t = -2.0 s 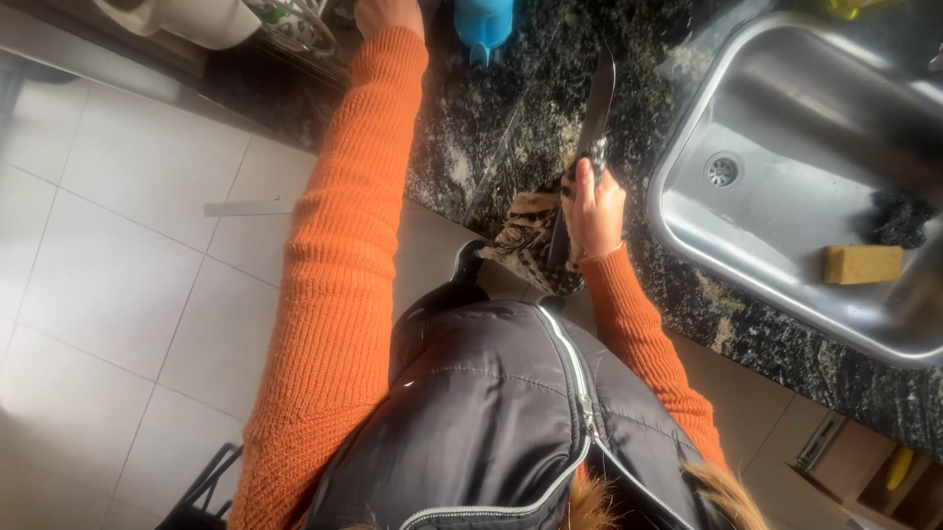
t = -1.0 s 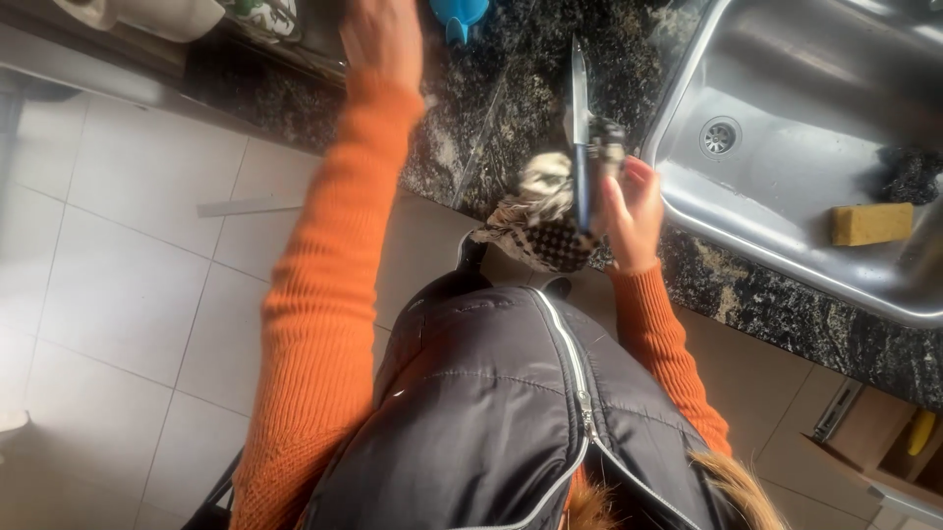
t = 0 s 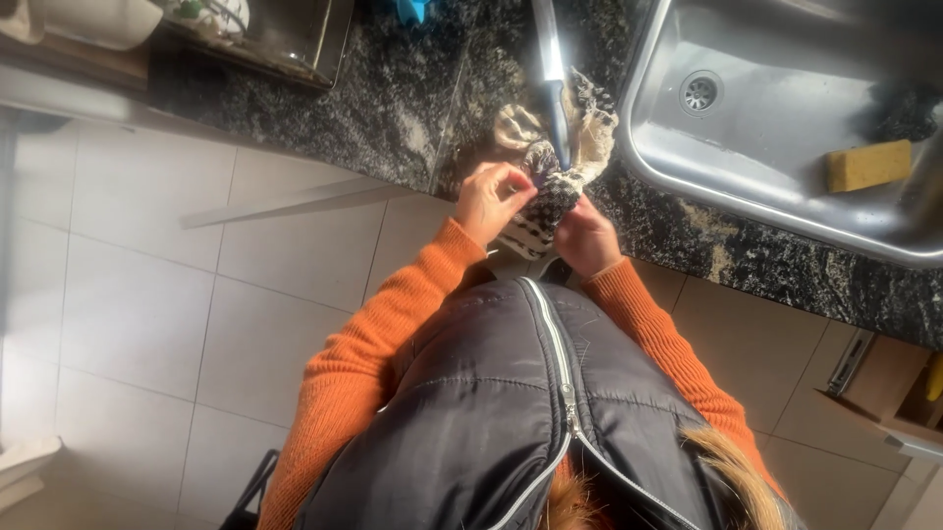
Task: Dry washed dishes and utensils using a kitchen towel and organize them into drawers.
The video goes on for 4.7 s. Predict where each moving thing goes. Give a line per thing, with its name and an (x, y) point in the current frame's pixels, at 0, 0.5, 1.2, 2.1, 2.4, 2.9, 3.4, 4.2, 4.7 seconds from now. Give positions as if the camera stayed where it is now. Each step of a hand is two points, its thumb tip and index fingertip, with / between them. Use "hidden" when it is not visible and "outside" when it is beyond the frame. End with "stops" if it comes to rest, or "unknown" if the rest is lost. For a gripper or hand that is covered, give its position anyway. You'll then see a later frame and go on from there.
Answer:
black and cream checkered kitchen towel: (551, 174) (539, 162) (514, 149) (463, 137) (438, 101) (460, 81) (521, 186) hidden hidden
large knife with blue handle: (553, 74) (553, 74) (553, 74) outside outside (638, 77) outside outside outside
small spoon with blue handle: (536, 171) (582, 145) (561, 151) (525, 68) (559, 99) (628, 161) (800, 430) outside outside
wooden cutlery drawer: (896, 389) (896, 389) (896, 389) (896, 389) (896, 389) (896, 389) (896, 389) (896, 389) outside
left hand: (534, 191)/(525, 188) (518, 200)/(527, 186) (503, 189)/(496, 151) (457, 182)/(479, 138) (445, 154)/(452, 106) (439, 126)/(421, 51) (684, 349)/(714, 316) outside outside
right hand: (569, 209)/(556, 174) (557, 161)/(546, 163) (571, 157)/(573, 139) (496, 83)/(535, 68) (543, 85)/(558, 68) (610, 162)/(619, 141) (782, 421)/(785, 408) outside outside

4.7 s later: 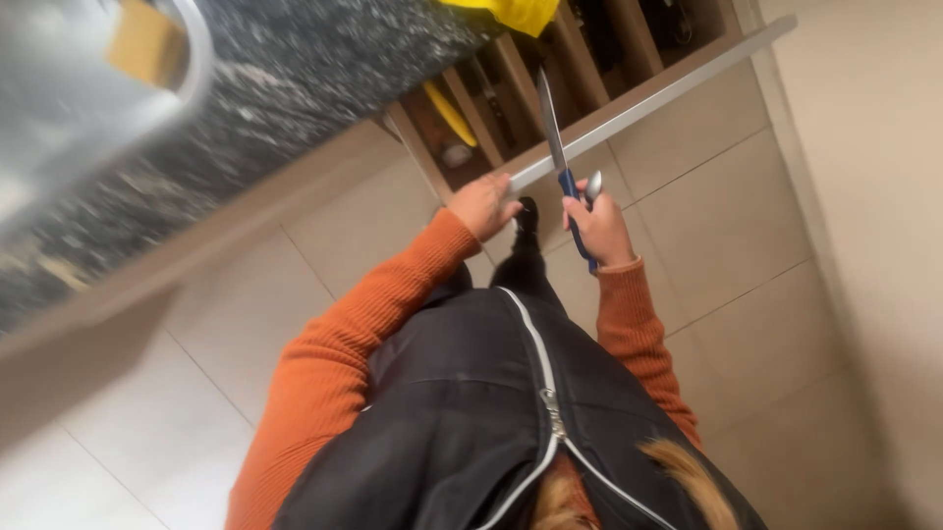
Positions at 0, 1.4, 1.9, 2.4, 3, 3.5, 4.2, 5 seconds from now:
large knife with blue handle: (561, 162) (649, 32) stops
small spoon with blue handle: (591, 194) (587, 100) (583, 104) (579, 119) (585, 110) (540, 114) (535, 145) (545, 130)
wooden cutlery drawer: (567, 81) (545, 108) stops
left hand: (521, 203)/(507, 184) (501, 194)/(493, 191) (499, 189)/(487, 187) (486, 164)/(473, 163) (575, 136)/(566, 128) (543, 137)/(542, 144) (537, 164)/(535, 173) (550, 150)/(547, 159)
right hand: (568, 199)/(570, 193) (583, 101)/(584, 94) (579, 106)/(582, 105) (576, 121)/(578, 125) (583, 105)/(569, 111) (575, 148)/(563, 164) (554, 109)/(542, 124) (546, 105)/(539, 112)

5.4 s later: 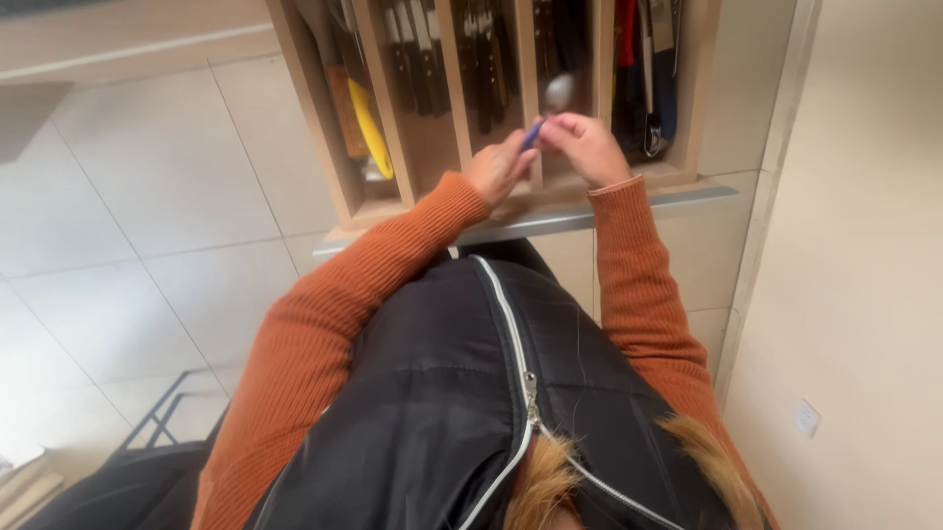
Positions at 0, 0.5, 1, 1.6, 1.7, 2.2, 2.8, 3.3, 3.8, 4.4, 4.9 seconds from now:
small spoon with blue handle: (544, 118) (563, 133) hidden hidden hidden hidden hidden hidden hidden hidden hidden
left hand: (536, 151)/(534, 149) (491, 151)/(484, 143) (458, 146)/(452, 132) (191, 215)/(200, 205) (123, 243)/(131, 233) outside outside outside outside outside outside
right hand: (551, 123)/(543, 115) (560, 127)/(569, 125) (586, 103)/(594, 97) (237, 147)/(243, 138) (144, 178)/(150, 168) outside outside outside outside outside unknown

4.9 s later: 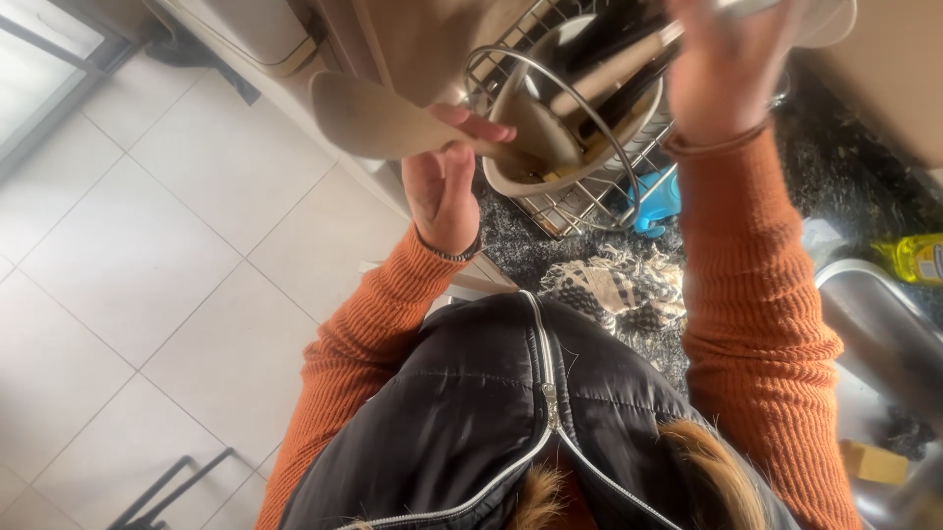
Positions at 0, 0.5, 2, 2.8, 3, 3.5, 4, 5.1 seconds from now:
black and cream checkered kitchen towel: (616, 289) (616, 289) (661, 292) (665, 335) (702, 378) outside outside outside
wooden spoon: (420, 130) (433, 382) (654, 249) (660, 256) (706, 290) (786, 509) outside outside
bunch of metal cutlery: (740, 94) (887, 156) (644, 262) (631, 288) (668, 318) (743, 509) outside outside
left hand: (459, 145)/(465, 118) (480, 356)/(468, 329) (661, 307)/(668, 278) (662, 318)/(673, 310) (694, 355)/(718, 334) outside/(779, 526) outside outside

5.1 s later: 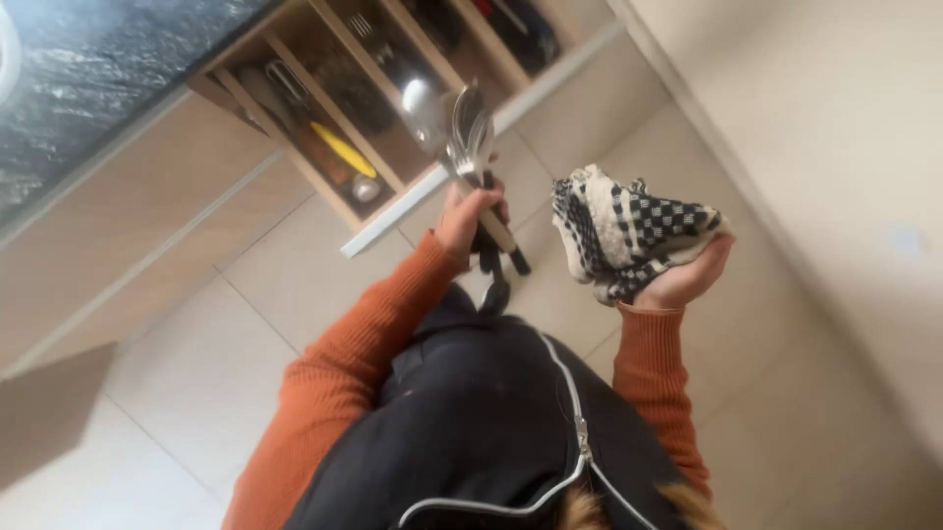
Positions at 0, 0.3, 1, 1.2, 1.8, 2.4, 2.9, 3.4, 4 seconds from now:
black and cream checkered kitchen towel: (631, 230) (733, 152) outside outside stops
wooden spoon: (471, 144) (524, 103) outside outside hidden hidden outside outside outside
bunch of metal cutlery: (466, 171) (520, 134) outside outside outside outside outside (824, 0) outside
left hand: (496, 191)/(498, 162) (548, 158)/(551, 116) (858, 1)/outside outside outside outside outside (846, 7)/outside (878, 2)/outside
right hand: (738, 233)/(700, 210) (876, 152)/(825, 131) outside outside outside outside outside outside outside

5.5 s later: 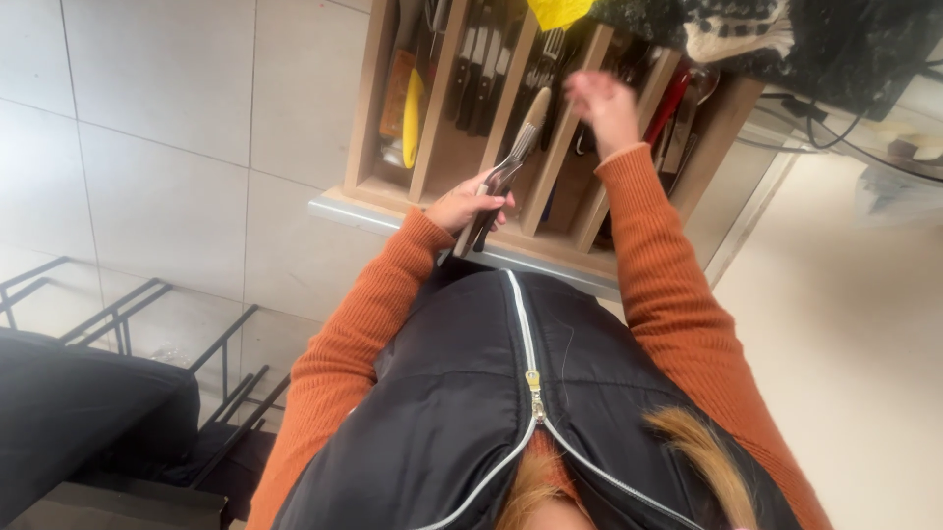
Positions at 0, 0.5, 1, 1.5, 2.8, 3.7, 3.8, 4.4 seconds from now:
black and cream checkered kitchen towel: (737, 26) (737, 26) (737, 26) (737, 26) (737, 26) (737, 26) outside outside
wooden cutlery drawer: (533, 130) (533, 130) (533, 130) (533, 130) (533, 130) (533, 130) (533, 130) (555, 92)
wooden spoon: (519, 147) (628, 134) (650, 130) hidden hidden hidden hidden hidden
bunch of metal cutlery: (497, 184) (504, 218) (492, 194) (503, 185) (539, 135) hidden hidden hidden
left hand: (499, 198)/(509, 167) (503, 232)/(525, 225) (504, 196)/(520, 181) (512, 184)/(527, 165) (556, 134)/(552, 95) (481, 130)/(478, 98) (447, 144)/(435, 106) (470, 156)/(423, 78)
right hand: (579, 78)/(570, 82) (698, 92)/(671, 88) (693, 82)/(689, 84) (526, 161)/(514, 164) (551, 173)/(542, 173) outside outside outside

